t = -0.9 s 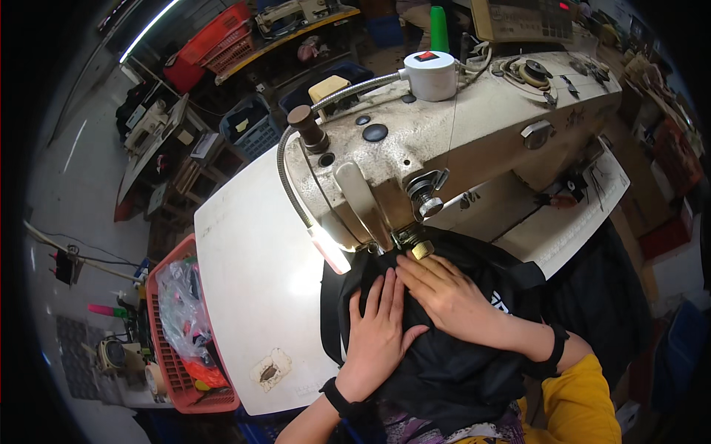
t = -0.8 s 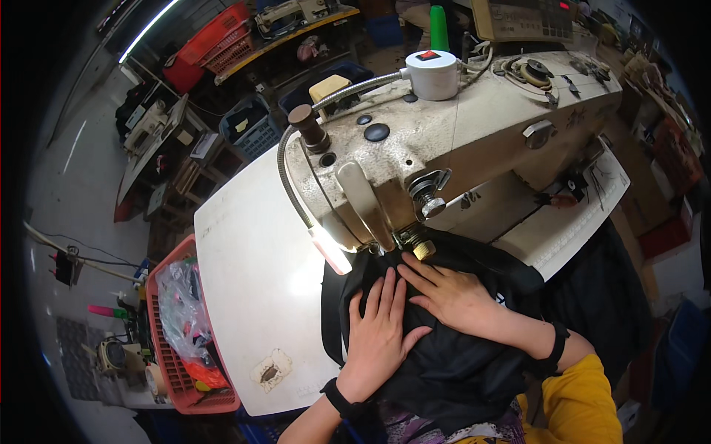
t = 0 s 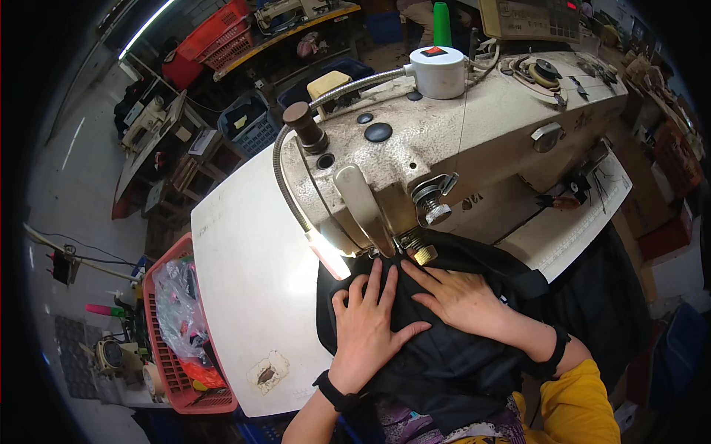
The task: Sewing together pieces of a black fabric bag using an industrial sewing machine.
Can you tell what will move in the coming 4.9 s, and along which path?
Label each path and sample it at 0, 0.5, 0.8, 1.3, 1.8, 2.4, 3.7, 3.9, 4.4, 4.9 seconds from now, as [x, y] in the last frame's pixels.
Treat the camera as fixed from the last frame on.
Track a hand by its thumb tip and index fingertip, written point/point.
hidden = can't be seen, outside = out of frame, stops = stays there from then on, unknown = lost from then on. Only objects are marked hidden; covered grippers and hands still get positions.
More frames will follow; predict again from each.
black fabric bag with white lettering: [428, 333] [427, 329] [430, 326] [430, 321] [422, 321] [423, 316] [425, 328] [426, 326] [421, 319] [418, 307]
left hand: [425, 326]/[391, 269] [422, 319]/[386, 262] [410, 314]/[391, 269] [430, 366]/[430, 329] [425, 392]/[429, 356] [374, 418]/[382, 420] [423, 423]/[424, 408] [414, 441]/[408, 419] [300, 390]/[274, 375] [437, 352]/[409, 306]
right hand: [418, 300]/[407, 263] [414, 290]/[401, 256] [424, 297]/[415, 269] [452, 344]/[436, 326] [454, 369]/[438, 344] [438, 325]/[411, 301] [425, 349]/[411, 310] [426, 351]/[412, 311] [421, 361]/[409, 310] [440, 357]/[428, 321]

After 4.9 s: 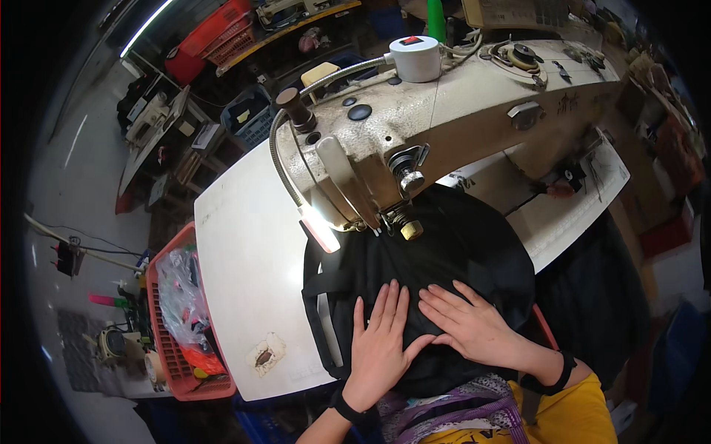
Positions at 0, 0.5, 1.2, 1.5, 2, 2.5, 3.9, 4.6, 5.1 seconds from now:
black fabric bag with white lettering: [413, 291] [409, 286] [405, 280] [404, 284] [406, 279] [396, 265] [372, 230] [386, 225] [384, 228]
left hand: [432, 336]/[404, 289] [419, 318]/[386, 264] [390, 306]/[388, 265] [417, 350]/[409, 346] [432, 342]/[403, 287] [406, 302]/[374, 249] [436, 336]/[423, 329] [379, 213]/[365, 190] [377, 208]/[364, 180]
right hand: [435, 342]/[423, 304] [429, 309]/[416, 273] [439, 296]/[418, 276] [461, 340]/[436, 326] [466, 335]/[441, 321] [440, 291]/[419, 276] [465, 310]/[444, 292] stops

